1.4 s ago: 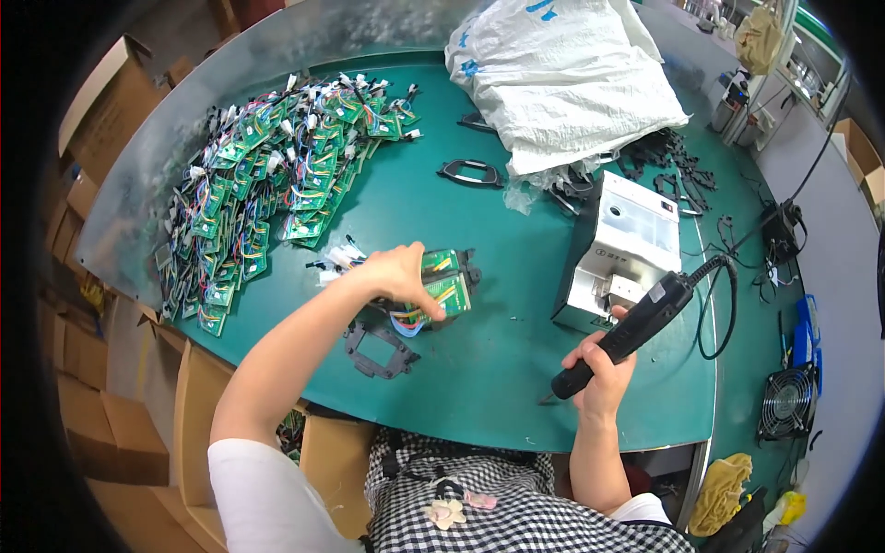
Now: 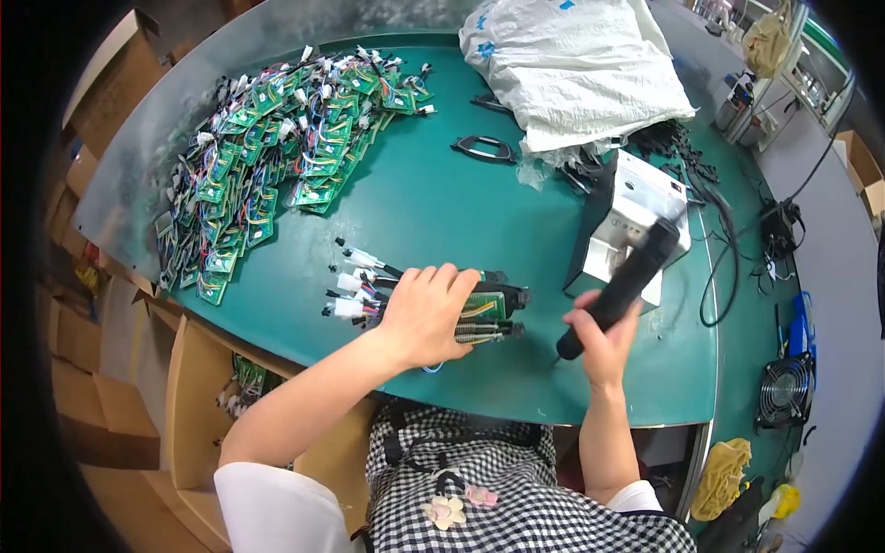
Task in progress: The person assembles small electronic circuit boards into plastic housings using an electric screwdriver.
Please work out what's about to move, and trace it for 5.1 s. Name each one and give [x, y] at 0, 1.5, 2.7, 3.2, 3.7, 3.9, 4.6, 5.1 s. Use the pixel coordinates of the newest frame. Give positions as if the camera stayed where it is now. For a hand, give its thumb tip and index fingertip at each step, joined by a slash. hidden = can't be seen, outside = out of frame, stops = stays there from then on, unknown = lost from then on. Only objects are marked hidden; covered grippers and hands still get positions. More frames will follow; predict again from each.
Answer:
black electric screwdriver: [618, 292] [533, 270] [533, 270] [533, 270] [533, 270] [533, 270] [533, 270] [533, 257]
stack of circuit boards in black housings: [456, 310] [445, 297] [192, 210] [145, 431] [236, 444] [241, 440] [248, 436] hidden
left hand: [462, 340]/[467, 280] [454, 331]/[466, 258] [165, 254]/[203, 185] [167, 439]/[147, 429] [246, 460]/[222, 435] [260, 456]/[226, 436] [250, 440]/[236, 441] [191, 354]/[183, 343]
right hand: [581, 309]/[612, 273] [483, 291]/[493, 262] [447, 314]/[455, 262] [412, 347]/[414, 301] [379, 348]/[377, 317] [382, 344]/[386, 312] [383, 354]/[372, 325] [537, 302]/[546, 251]

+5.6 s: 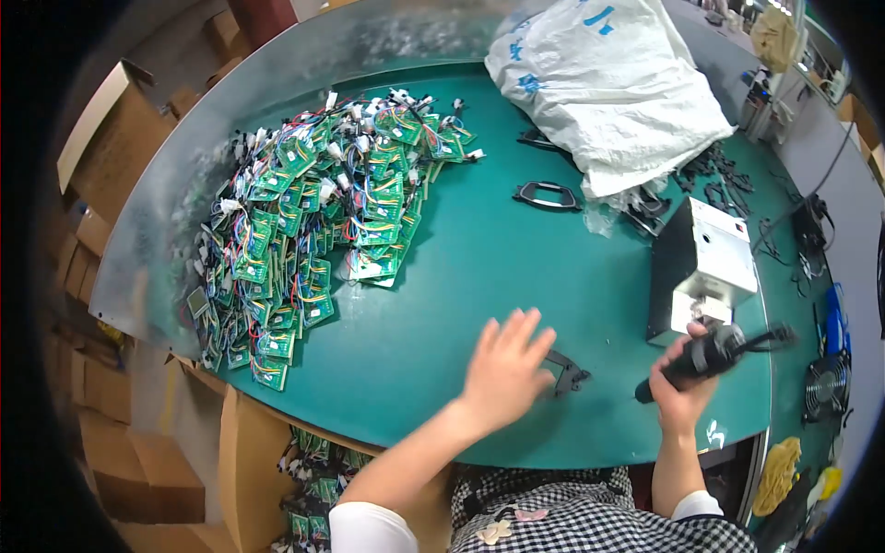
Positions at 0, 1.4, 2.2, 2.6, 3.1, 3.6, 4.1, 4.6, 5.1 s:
black electric screwdriver: [691, 362] [799, 335] [775, 303] [725, 334] [703, 337] [786, 300] [722, 348] [730, 346] [717, 333]
black plastic housing frame: [556, 371] [556, 371] [573, 385] [573, 395] [577, 394] [565, 384] [581, 389] [577, 394] [566, 384]
left hand: [532, 368]/[538, 327] [589, 419]/[589, 375] [581, 405]/[586, 364] [588, 410]/[590, 368] [591, 408]/[592, 369] [565, 410]/[577, 376] stops
right hand: [652, 371]/[685, 323] [766, 320]/[801, 287] [751, 303]/[768, 258] [670, 337]/[710, 290] [630, 356]/[654, 305] [746, 300]/[781, 261] [662, 361]/[697, 310] [673, 364]/[708, 299] [651, 368]/[674, 305]

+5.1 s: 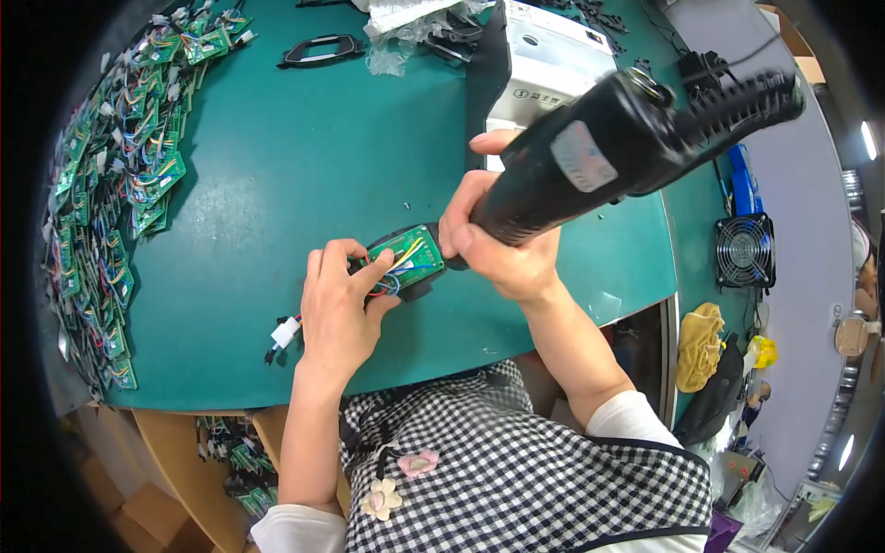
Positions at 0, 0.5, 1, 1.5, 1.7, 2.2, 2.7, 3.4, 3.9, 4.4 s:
black electric screwdriver: [560, 166] [581, 172] [712, 195] [682, 183] [618, 218] [603, 206] [576, 206] [671, 187] [460, 120] [717, 168]
left hand: [385, 302]/[385, 258] [385, 306]/[385, 259] [384, 310]/[387, 261] [391, 296]/[390, 260] [394, 296]/[394, 260] [393, 303]/[395, 266] [392, 300]/[392, 262] [398, 291]/[395, 266] [405, 292]/[404, 271] [397, 291]/[396, 267]
right hand: [452, 234]/[479, 131] [467, 228]/[491, 132] [677, 181]/[718, 118] [605, 178]/[660, 107] [530, 226]/[600, 139] [497, 245]/[539, 143] [460, 262]/[466, 175] [596, 167]/[659, 97] [362, 193]/[405, 95] [613, 134]/[673, 74]

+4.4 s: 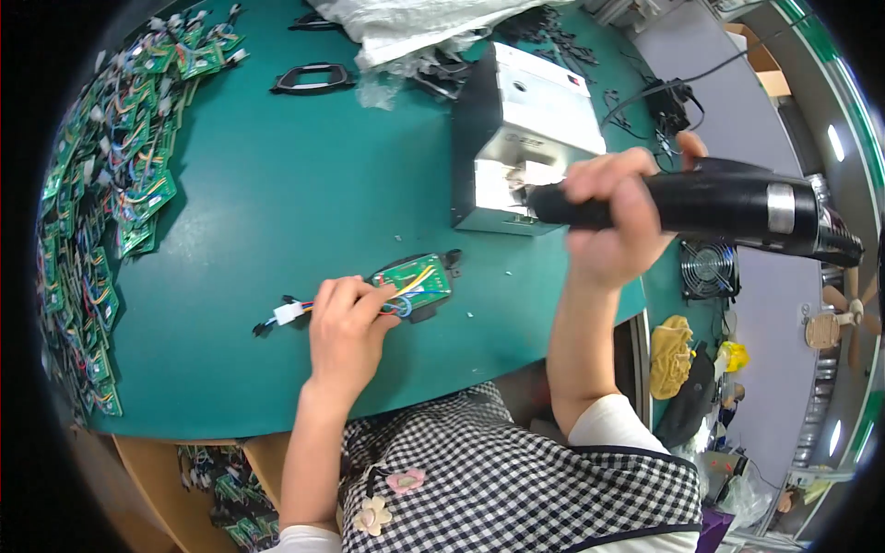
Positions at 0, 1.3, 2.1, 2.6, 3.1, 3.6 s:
black electric screwdriver: [684, 203] [488, 289] [590, 248] [668, 284] [674, 356] [616, 334]
black plastic housing frame: [416, 285] hidden [307, 204] stops
green circuit board with wires: [412, 283] hidden [303, 201] stops
black plastic housing frame: [312, 79] [312, 79] [298, 73] [361, 315] stops
left hand: [387, 318]/[388, 295] [380, 298]/[384, 305] [283, 92]/[289, 77] [448, 312]/[451, 300] [419, 331]/[429, 323] [415, 360]/[413, 364]
right hand: [596, 178]/[650, 120] [393, 316]/[393, 249] [541, 264]/[562, 212] [641, 281]/[662, 221] [681, 370]/[713, 271] [588, 348]/[627, 239]

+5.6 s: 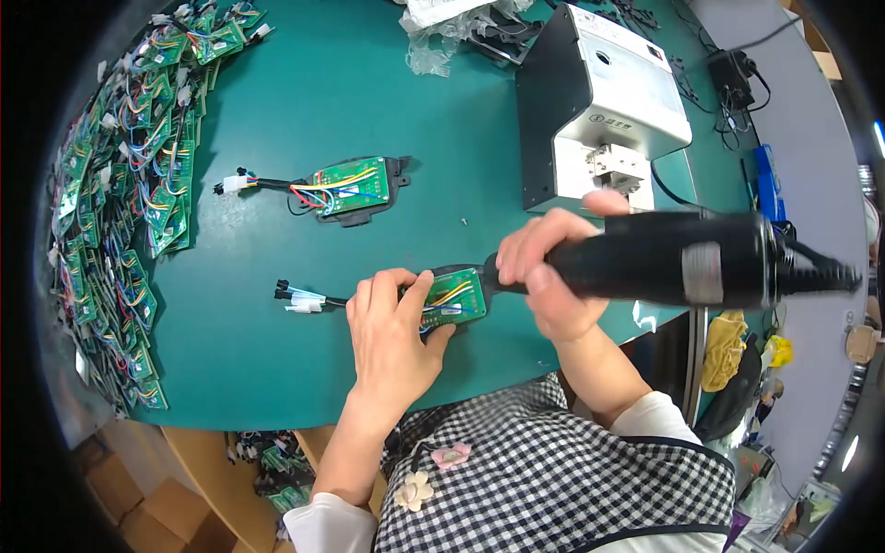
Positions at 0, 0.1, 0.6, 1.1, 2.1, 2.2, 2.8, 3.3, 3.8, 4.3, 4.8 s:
black electric screwdriver: [639, 260] [633, 307] [547, 442] [597, 281] [664, 245] [661, 249] [643, 261] [777, 224] [694, 237] [587, 195] [421, 266]
black plastic housing frame: [454, 292] [454, 294] [454, 291] [455, 285] [483, 278] [484, 281] [477, 278] [493, 281] [499, 277] [492, 295] [513, 281]
green circuit board with wires: [449, 297] [450, 300] [444, 295] [450, 286] [478, 277] [478, 280] [470, 275] [485, 279] [496, 272] [486, 289] [488, 283]
left hand: [441, 332]/[428, 279] [440, 333]/[428, 281] [439, 327]/[426, 278] [445, 321]/[428, 272] [453, 317]/[452, 267] [453, 319]/[451, 269] [445, 316]/[446, 262] [454, 316]/[462, 277] [466, 306]/[474, 278] [473, 304]/[477, 285] [459, 290]/[455, 255]
right hand: [525, 271]/[585, 176] [512, 314]/[580, 221] [474, 376]/[494, 382] [507, 299]/[500, 238] [576, 261]/[627, 177] [575, 268]/[620, 183] [539, 289]/[574, 209] [705, 197]/[753, 142] [607, 238]/[674, 141] [462, 246]/[506, 133] [428, 319]/[392, 241]

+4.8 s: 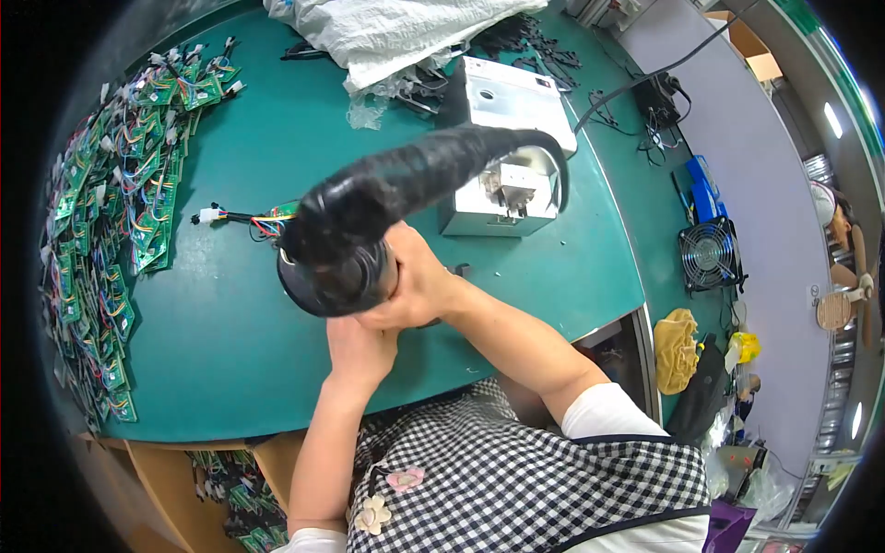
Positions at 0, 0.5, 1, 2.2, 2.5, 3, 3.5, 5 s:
black electric screwdriver: [343, 263] [302, 311] [631, 144] [475, 351] [619, 264] [573, 262] [590, 278] [569, 269]
black plastic housing frame: [440, 297] [425, 298] [423, 292] [433, 269] [344, 230] [306, 211] stops
green circuit board with wires: [419, 302] [418, 296] [418, 291] [426, 267] [337, 228] [301, 208] stops
white woven sack: [394, 30] [394, 30] [394, 30] [394, 30] [394, 30] [394, 30] outside [384, 26]
bunch of black plastic housing frames: hidden hidden hidden hidden hidden hidden [362, 17] [335, 151]
left hand: [394, 310]/[386, 276] [395, 312]/[382, 292] [396, 305]/[391, 289] [399, 293]/[400, 288] [310, 247]/[309, 246] [385, 103]/[396, 93] [384, 22]/outside [329, 343]/[349, 326]
right hand: [352, 310]/[319, 241] [344, 327]/[294, 289] [563, 148]/[615, 95] [391, 343]/[380, 310] [546, 279]/[591, 181] [512, 284]/[539, 230] [528, 296]/[547, 245] [516, 280]/[545, 229]

